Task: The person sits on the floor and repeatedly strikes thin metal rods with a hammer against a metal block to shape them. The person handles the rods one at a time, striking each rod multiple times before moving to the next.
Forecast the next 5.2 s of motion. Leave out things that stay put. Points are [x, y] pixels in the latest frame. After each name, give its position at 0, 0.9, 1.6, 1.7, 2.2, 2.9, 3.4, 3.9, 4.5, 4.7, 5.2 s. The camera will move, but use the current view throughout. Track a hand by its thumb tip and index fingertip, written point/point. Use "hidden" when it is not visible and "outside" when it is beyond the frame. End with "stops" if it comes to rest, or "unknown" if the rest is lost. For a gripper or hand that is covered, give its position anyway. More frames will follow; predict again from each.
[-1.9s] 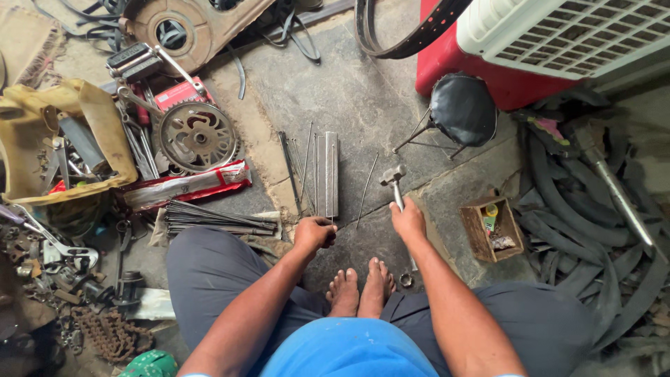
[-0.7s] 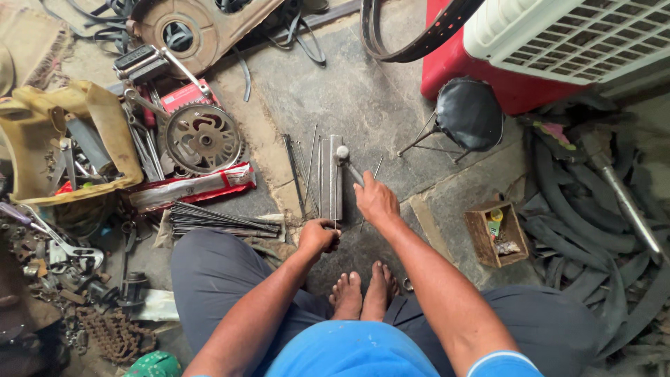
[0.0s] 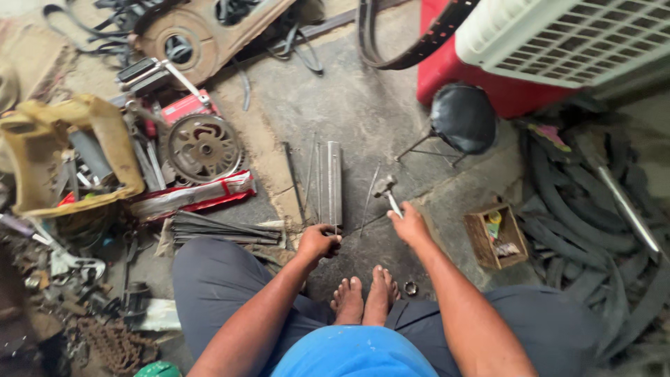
small metal hammer: [393, 203] [414, 224] [415, 222] [415, 222] [375, 192] [353, 189] [351, 185] [351, 196] [351, 192] [353, 177] [395, 209]
thin metal rod: [335, 188] [356, 210] [335, 194] [335, 194] [334, 192] [335, 193] [335, 194] [335, 196] [334, 195] [334, 191] [335, 187]
right hand: [388, 208]/[399, 204] [365, 216]/[353, 208] [405, 225]/[424, 217] [406, 227]/[423, 220] [369, 202]/[380, 201] [353, 200]/[361, 190] [352, 195]/[359, 187] [353, 210]/[360, 199] [356, 207]/[363, 200] [353, 189]/[362, 183] [386, 210]/[397, 209]

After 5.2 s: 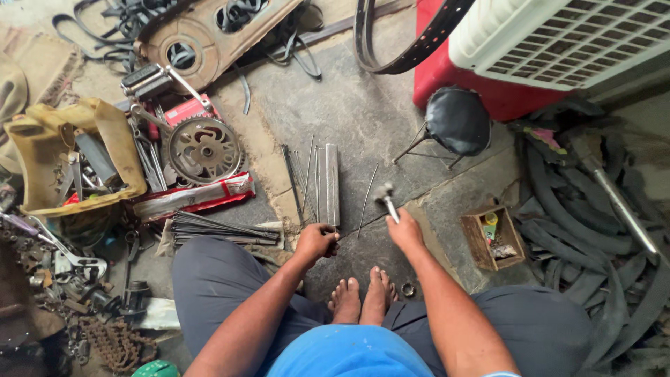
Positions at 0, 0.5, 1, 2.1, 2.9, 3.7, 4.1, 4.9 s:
small metal hammer: [393, 210] [413, 217] [415, 226] [415, 226] [415, 226] [415, 226] [415, 226] [410, 205]
thin metal rod: [334, 190] [331, 189] [345, 211] hidden hidden hidden hidden hidden
thin metal rod: [365, 200] [365, 200] [365, 200] [365, 200] [368, 193] [355, 189] [334, 191] [334, 191]
left hand: [339, 234]/[339, 235] [335, 232]/[340, 228] [347, 245]/[351, 242] [354, 233]/[352, 230] [307, 203]/[302, 199] [343, 229]/[339, 224] [337, 230]/[337, 232] [336, 229]/[336, 232]
right hand: [384, 212]/[395, 211] [392, 204]/[397, 197] [354, 220]/[351, 221] [365, 225]/[370, 221] [356, 220]/[367, 222] [348, 206]/[349, 209] [352, 210]/[359, 213] [405, 209]/[418, 207]

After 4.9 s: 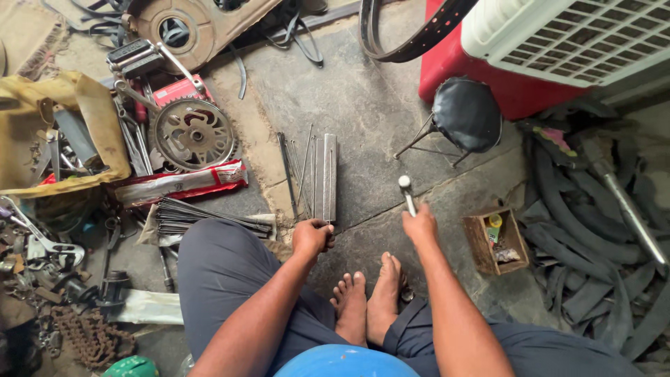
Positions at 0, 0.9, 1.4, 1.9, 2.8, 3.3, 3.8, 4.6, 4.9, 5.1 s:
small metal hammer: [410, 203] [348, 207] [349, 190] [346, 180] [344, 194] [346, 181] [349, 171] [368, 195] [413, 212] [416, 218]
thin metal rod: [331, 185] [332, 185] [332, 187] [331, 188] [331, 189] [331, 189] [332, 189] [334, 184] [340, 187] [349, 222]
left hand: [332, 226]/[332, 228] [334, 226]/[334, 228] [333, 227]/[333, 228] [334, 228]/[333, 232] [332, 227]/[333, 230] [332, 228]/[333, 230] [332, 229]/[332, 232] [336, 223]/[335, 224] [347, 225]/[347, 227] [351, 229]/[352, 230]
right hand: [404, 207]/[418, 206] [348, 215]/[357, 206] [348, 202]/[356, 194] [347, 191]/[356, 177] [347, 207]/[354, 198] [347, 193]/[355, 184] [347, 183]/[356, 178] [365, 202]/[374, 196] [402, 206]/[407, 200] [355, 205]/[358, 198]

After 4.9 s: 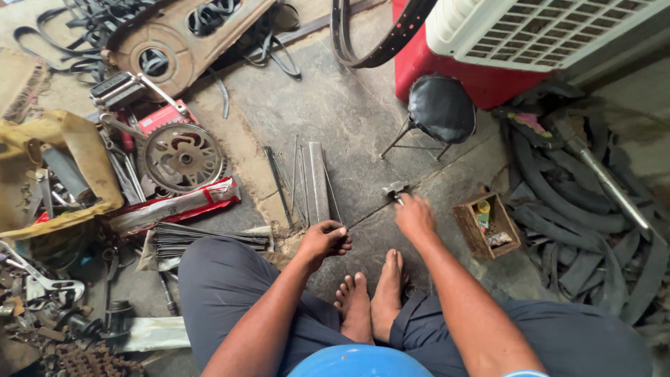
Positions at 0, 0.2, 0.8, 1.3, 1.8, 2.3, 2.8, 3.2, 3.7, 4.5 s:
small metal hammer: [405, 208] [408, 213] [408, 213] [406, 210] [384, 196] [357, 192] [340, 186] [341, 187] [338, 179] [336, 176]
thin metal rod: [332, 193] [344, 225] [335, 217] [322, 198] stops
left hand: [343, 229]/[344, 231] [347, 232]/[348, 233] [337, 242]/[337, 245] [329, 237]/[330, 240] [329, 235]/[330, 239] [333, 234]/[330, 236] [333, 235]/[330, 238] stops
right hand: [394, 204]/[398, 198] [348, 209]/[350, 201] [348, 203]/[330, 197] [401, 220]/[415, 211] [377, 203]/[388, 198] [355, 204]/[365, 201] [341, 199]/[351, 195] [342, 201]/[351, 194] [340, 190]/[350, 185] [339, 188]/[348, 183]

